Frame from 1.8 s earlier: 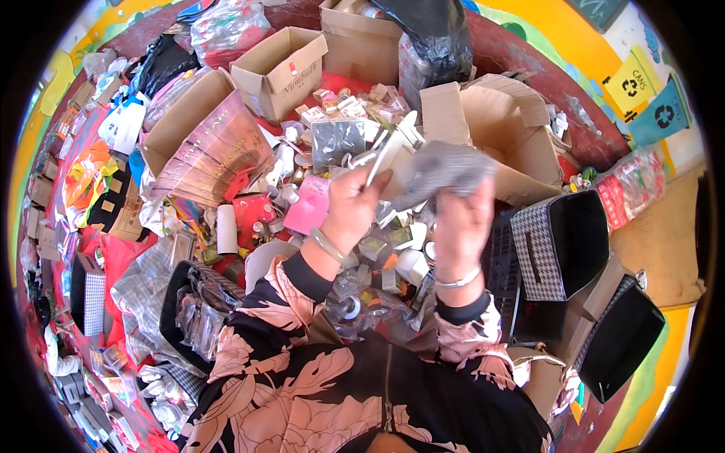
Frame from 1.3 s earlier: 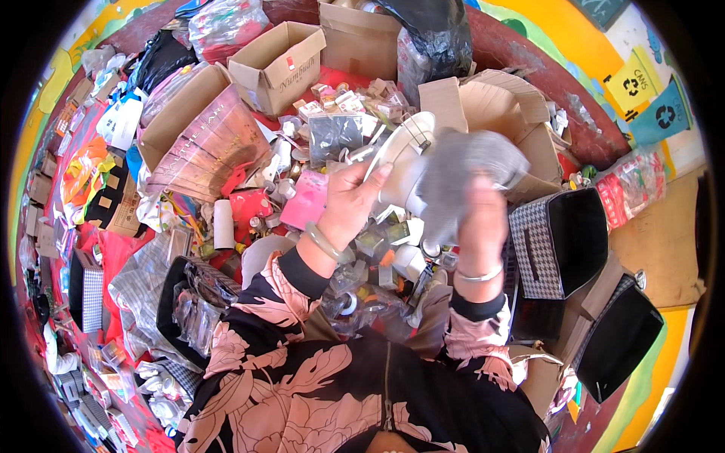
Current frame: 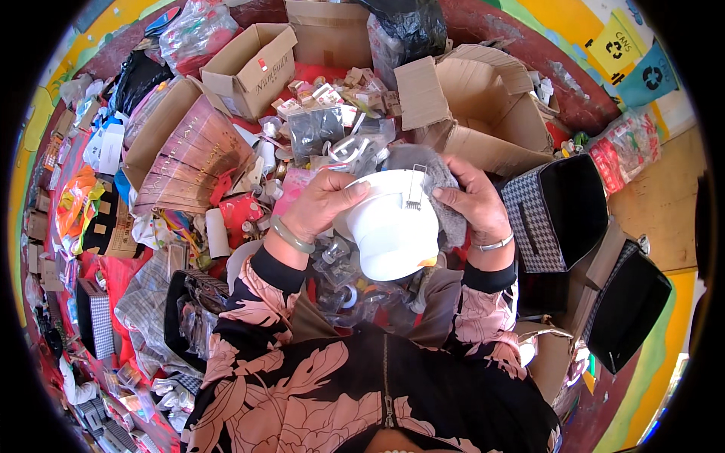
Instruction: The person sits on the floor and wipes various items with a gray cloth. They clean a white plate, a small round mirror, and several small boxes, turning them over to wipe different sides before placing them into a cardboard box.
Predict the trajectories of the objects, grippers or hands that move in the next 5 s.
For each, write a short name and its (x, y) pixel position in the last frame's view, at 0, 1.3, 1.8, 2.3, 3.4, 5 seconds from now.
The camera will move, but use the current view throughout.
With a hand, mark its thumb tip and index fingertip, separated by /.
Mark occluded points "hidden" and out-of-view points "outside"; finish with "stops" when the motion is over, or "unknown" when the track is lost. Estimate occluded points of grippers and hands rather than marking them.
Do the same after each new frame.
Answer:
white round recessed light fixture: (393, 221) (386, 212) (378, 179) (378, 165) (357, 153) (371, 147)
gray cloth: (439, 187) (432, 186) (479, 154) (406, 172) (467, 152) (439, 150)
left hand: (365, 187)/(370, 204) (361, 184)/(363, 188) (333, 160)/(343, 162) (362, 179)/(364, 171) (317, 144)/(330, 138) (331, 151)/(345, 143)
right hand: (431, 191)/(424, 170) (427, 179)/(425, 168) (531, 159)/(511, 140) (410, 161)/(418, 142) (459, 178)/(455, 148) (433, 162)/(445, 124)

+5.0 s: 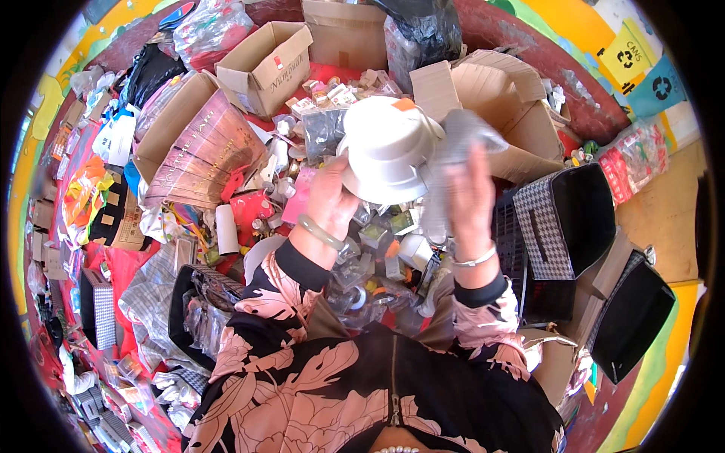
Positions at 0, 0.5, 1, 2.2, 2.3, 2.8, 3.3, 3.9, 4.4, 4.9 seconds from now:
white round recessed light fixture: (387, 148) (396, 171) (386, 146) (377, 143) (369, 135) (371, 132) (377, 140) (375, 136) (384, 144) (383, 142)
gray cloth: (457, 153) (452, 171) (510, 177) (399, 219) (433, 217) (445, 171) (414, 198) (407, 208) (422, 199) (428, 189)
left hand: (348, 151)/(361, 144) (361, 157)/(374, 153) (340, 146)/(356, 133) (329, 147)/(344, 136) (321, 140)/(335, 127) (317, 134)/(333, 121) (322, 142)/(337, 133) (322, 136)/(334, 126) (332, 144)/(347, 139) (330, 141)/(343, 134)
right hand: (451, 165)/(463, 128) (452, 172)/(461, 146) (553, 165)/(535, 142) (421, 208)/(411, 201) (487, 186)/(460, 179) (482, 164)/(460, 142) (431, 169)/(436, 156) (442, 163)/(437, 151) (442, 164)/(442, 160) (438, 167)/(446, 157)

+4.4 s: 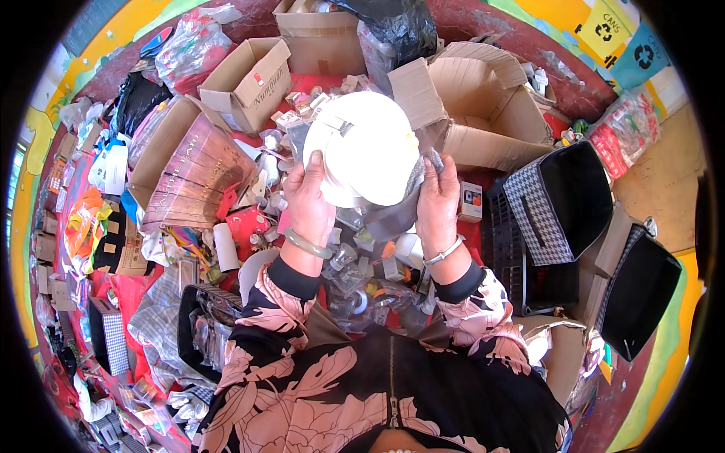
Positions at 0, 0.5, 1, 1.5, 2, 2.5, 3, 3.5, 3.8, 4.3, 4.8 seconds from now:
white round recessed light fixture: (361, 148) (359, 147) (385, 184) (391, 188) (377, 143) (355, 135) (388, 160) (387, 166) (407, 179) (398, 172) (421, 184)
gray cloth: (406, 198) (408, 188) (459, 162) (445, 182) (415, 177) (448, 177) (487, 122) (402, 144) (414, 159) (432, 159) (379, 151)
left hand: (311, 155)/(325, 148) (307, 152)/(321, 144) (337, 165)/(348, 163) (343, 154)/(349, 150) (323, 163)/(356, 134) (335, 162)/(340, 134) (367, 176)/(366, 142) (372, 179)/(369, 145) (388, 199)/(384, 159) (366, 177)/(370, 151) (392, 205)/(392, 173)
right hand: (421, 162)/(421, 157) (415, 165)/(423, 154) (477, 148)/(470, 133) (438, 163)/(434, 161) (390, 208)/(373, 187) (486, 151)/(489, 142) (548, 150)/(531, 114) (407, 174)/(398, 145) (407, 164)/(413, 139) (447, 188)/(432, 179) (390, 181)/(378, 155)

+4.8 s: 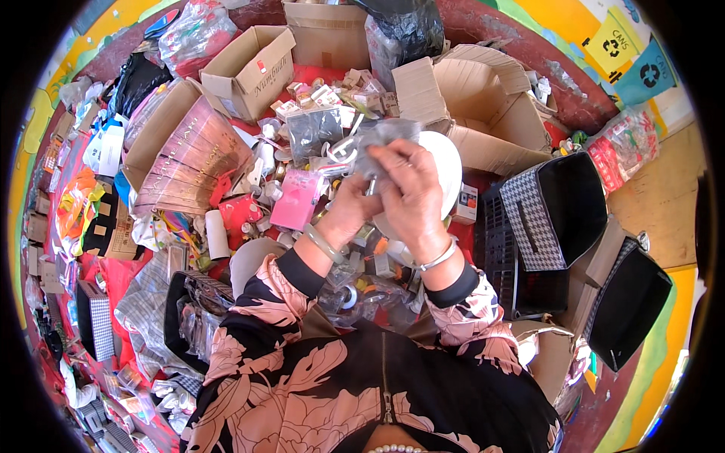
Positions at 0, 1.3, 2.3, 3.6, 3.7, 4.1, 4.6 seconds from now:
white round recessed light fixture: (421, 181) (398, 181) (405, 159) (403, 185) (422, 178) (393, 169) (374, 158)
gray cloth: (383, 145) (403, 131) (374, 199) (426, 150) (391, 145) (431, 176) (396, 157)
left hand: (391, 200)/(393, 169) (357, 162)/(376, 148) (360, 162)/(369, 148) (378, 183)/(379, 157) (377, 181)/(382, 158) (352, 159)/(369, 144) (326, 137)/(352, 127)
right hand: (392, 176)/(382, 149) (420, 167)/(409, 147) (386, 174)/(384, 148) (429, 156)/(431, 132) (402, 170)/(391, 147) (447, 151)/(452, 131) (412, 174)/(411, 140)

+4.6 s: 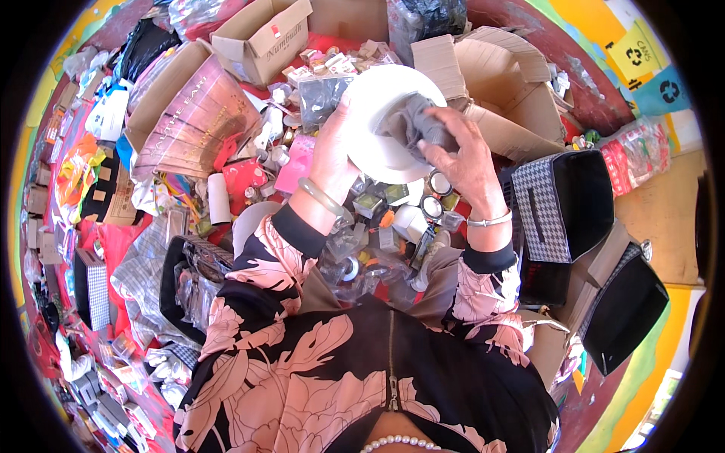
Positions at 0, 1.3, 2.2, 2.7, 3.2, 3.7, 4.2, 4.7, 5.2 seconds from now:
white round recessed light fixture: (393, 123) (414, 157) (423, 125) (407, 117) (421, 135) (410, 134) (409, 137) (403, 141) (398, 134)
gray cloth: (416, 126) (462, 125) (474, 149) (484, 121) (479, 138) (455, 152) (413, 160) (446, 163) (440, 155)
left hand: (345, 97)/(372, 91) (405, 150)/(402, 129) (408, 162)/(395, 96) (388, 149)/(376, 89) (397, 164)/(401, 101) (389, 164)/(405, 106) (386, 164)/(402, 111) (387, 169)/(409, 118) (381, 166)/(403, 115)
right hand: (431, 145)/(433, 110) (456, 140)/(468, 104) (467, 131)/(471, 121) (481, 136)/(494, 106) (486, 162)/(476, 128) (470, 168)/(456, 143) (422, 187)/(413, 166) (456, 174)/(448, 155) (459, 173)/(448, 144)

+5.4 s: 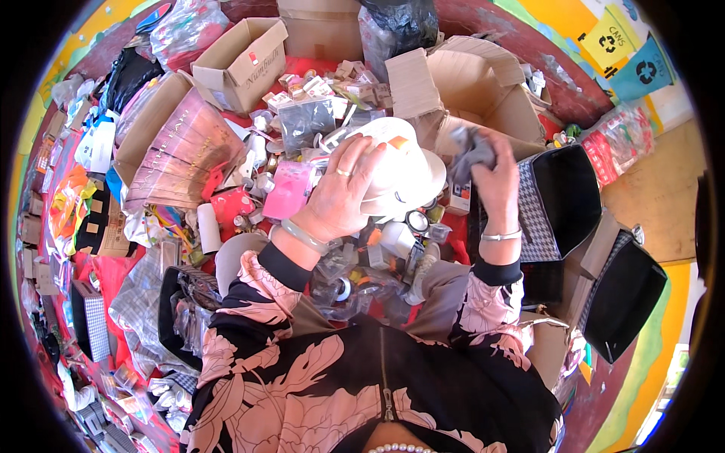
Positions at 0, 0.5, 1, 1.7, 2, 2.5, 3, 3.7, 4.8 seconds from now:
white round recessed light fixture: (392, 166) (384, 166) (386, 158) (429, 130) (382, 148) (369, 148) (381, 188) (383, 199) (391, 192)
gray cloth: (471, 154) (412, 164) (455, 173) (460, 183) (435, 174) (470, 140) (401, 196) (414, 193) (444, 154)
left hand: (369, 195)/(386, 146) (363, 196)/(385, 146) (367, 188)/(376, 156) (329, 137)/(347, 137) (328, 126)/(358, 119) (321, 131)/(344, 126) (359, 157)/(377, 160) (361, 165)/(380, 165) (360, 166)/(378, 165)
right hand: (478, 162)/(480, 132) (425, 177)/(423, 143) (465, 155)/(447, 152) (469, 159)/(455, 139) (435, 162)/(425, 146) (473, 146)/(484, 121) (391, 229)/(388, 163) (408, 232)/(394, 166) (433, 150)/(449, 132)

